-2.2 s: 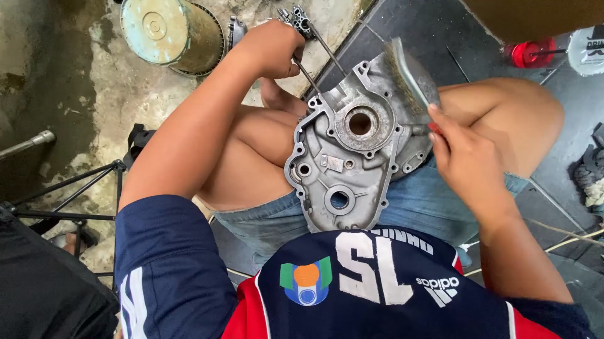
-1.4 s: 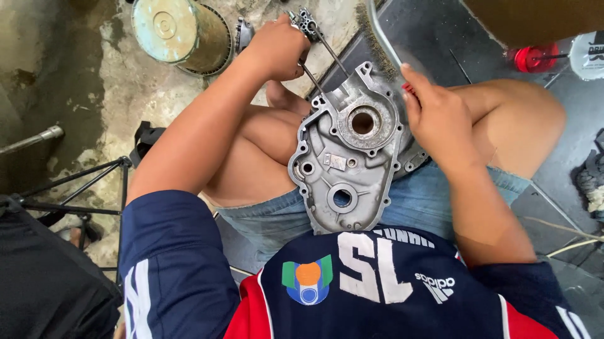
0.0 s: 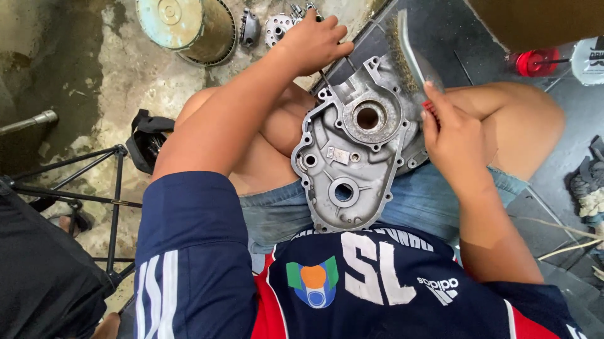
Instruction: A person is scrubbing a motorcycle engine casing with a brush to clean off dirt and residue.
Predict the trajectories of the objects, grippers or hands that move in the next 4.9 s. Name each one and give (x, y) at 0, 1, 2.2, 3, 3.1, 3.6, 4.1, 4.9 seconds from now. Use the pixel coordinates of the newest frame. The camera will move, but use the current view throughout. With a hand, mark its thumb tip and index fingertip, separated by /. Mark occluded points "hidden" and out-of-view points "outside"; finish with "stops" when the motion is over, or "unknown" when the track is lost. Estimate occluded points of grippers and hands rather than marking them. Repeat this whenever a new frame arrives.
wire brush with red handle: (418, 72) (413, 63) (395, 76) (433, 64) (440, 64) (422, 64) (432, 68) (438, 93)
left hand: (329, 50)/(338, 45) (311, 57)/(333, 46) (344, 23)/outside (334, 19)/outside (314, 42)/(353, 10) (317, 60)/(335, 49) (329, 58)/(335, 51) (325, 59)/(335, 51)
right hand: (428, 115)/(429, 85) (425, 107)/(425, 77) (410, 120)/(410, 90) (443, 111)/(447, 78) (453, 112)/(454, 81) (433, 107)/(435, 76) (442, 111)/(443, 82) (441, 138)/(448, 109)

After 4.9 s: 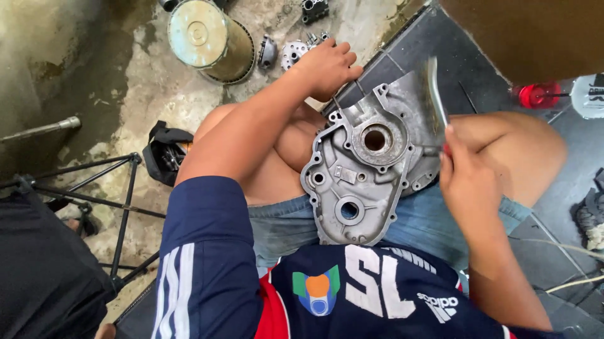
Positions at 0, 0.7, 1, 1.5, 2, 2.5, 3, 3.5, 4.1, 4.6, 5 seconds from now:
wire brush with red handle: (442, 115) (443, 128) (430, 72) (420, 85) (423, 85) (417, 90) (425, 71) (432, 113) (435, 112) (443, 130) (425, 92)
left hand: (335, 80)/(345, 73) (330, 88)/(349, 73) (334, 78)/(343, 68) (338, 73)/(343, 68) (334, 72)/(345, 67) (333, 74)/(343, 68) (331, 73)/(346, 64) (327, 84)/(344, 75) (333, 90)/(355, 76) (330, 94)/(352, 76) (338, 81)/(349, 75)
right hand: (445, 157)/(451, 130) (445, 171)/(451, 142) (438, 114)/(441, 86) (427, 130)/(431, 100) (431, 128)/(433, 100) (429, 130)/(429, 102) (436, 118)/(434, 88) (439, 156)/(439, 128) (446, 153)/(444, 124) (455, 174)/(455, 146) (436, 137)/(434, 105)

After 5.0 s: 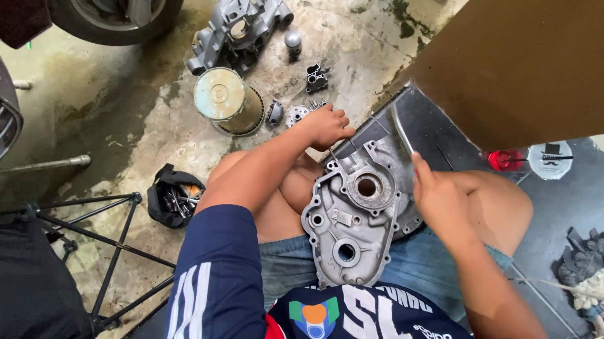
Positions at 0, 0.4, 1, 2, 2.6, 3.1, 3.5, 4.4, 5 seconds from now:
wire brush with red handle: (408, 144) (413, 151) (414, 153) (420, 150) (423, 160) (429, 160) (435, 144) (434, 172) (428, 181)
left hand: (335, 135)/(344, 131) (332, 135)/(343, 128) (336, 135)/(348, 129) (337, 133)/(343, 129) (331, 133)/(338, 130) (326, 133)/(338, 129) stops
right hand: (419, 181)/(416, 155) (422, 187)/(419, 160) (424, 186)/(422, 162) (427, 188)/(430, 162) (429, 197)/(431, 172) (429, 196)/(435, 171) (433, 180)/(441, 157) (431, 210)/(438, 185) (430, 218)/(436, 194)

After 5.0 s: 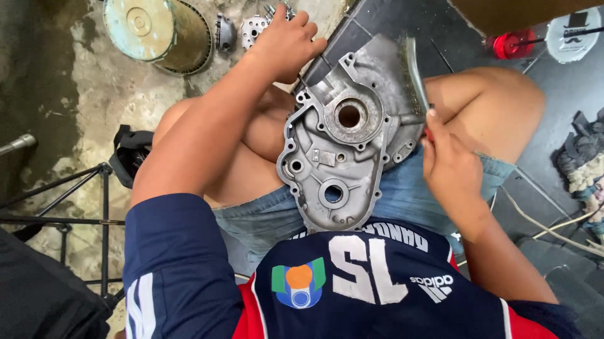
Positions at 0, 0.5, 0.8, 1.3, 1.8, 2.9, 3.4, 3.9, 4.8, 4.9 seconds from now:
wire brush with red handle: (423, 98) (397, 65) (401, 84) (409, 92) (400, 87) (382, 58) (384, 27) (404, 47) (417, 62) (427, 89)
right hand: (427, 143)/(433, 113) (410, 112)/(409, 76) (418, 130)/(414, 96) (420, 137)/(420, 105) (417, 135)/(411, 100) (397, 104)/(395, 70) (396, 77)/(395, 42) (413, 96)/(416, 62) (420, 114)/(427, 78) (431, 138)/(436, 103)

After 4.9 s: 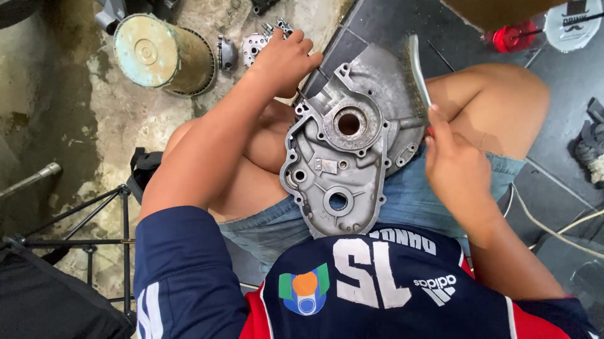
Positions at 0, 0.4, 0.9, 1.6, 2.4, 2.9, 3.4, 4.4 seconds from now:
wire brush with red handle: (424, 94) (413, 34) (431, 48) (411, 68) (423, 81) (401, 93) (399, 102) (364, 164)
right hand: (432, 143)/(434, 107) (423, 81)/(424, 48) (441, 85)/(442, 54) (419, 116)/(421, 84) (428, 125)/(433, 91) (416, 140)/(412, 103) (415, 150)/(407, 114) (587, 34)/(586, 23)

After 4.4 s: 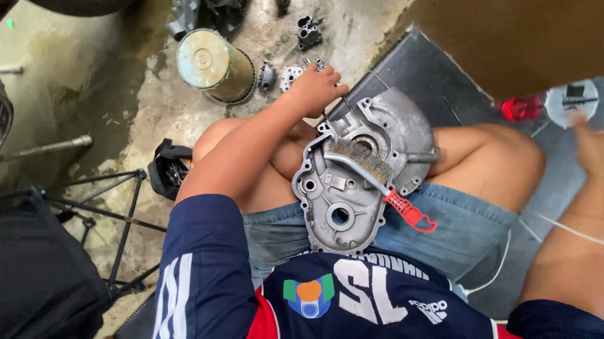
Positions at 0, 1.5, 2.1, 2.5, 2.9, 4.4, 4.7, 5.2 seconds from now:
wire brush with red handle: (374, 181) (374, 181) (388, 168) (410, 124) (421, 138) (415, 129) (390, 92) (403, 95)
right hand: (574, 114)/(574, 106) (428, 188)/(425, 162) (419, 201)/(413, 172) (428, 162)/(425, 132) (443, 177)/(434, 144) (440, 166)/(431, 136) (410, 135)/(405, 105) (420, 139)/(417, 109)

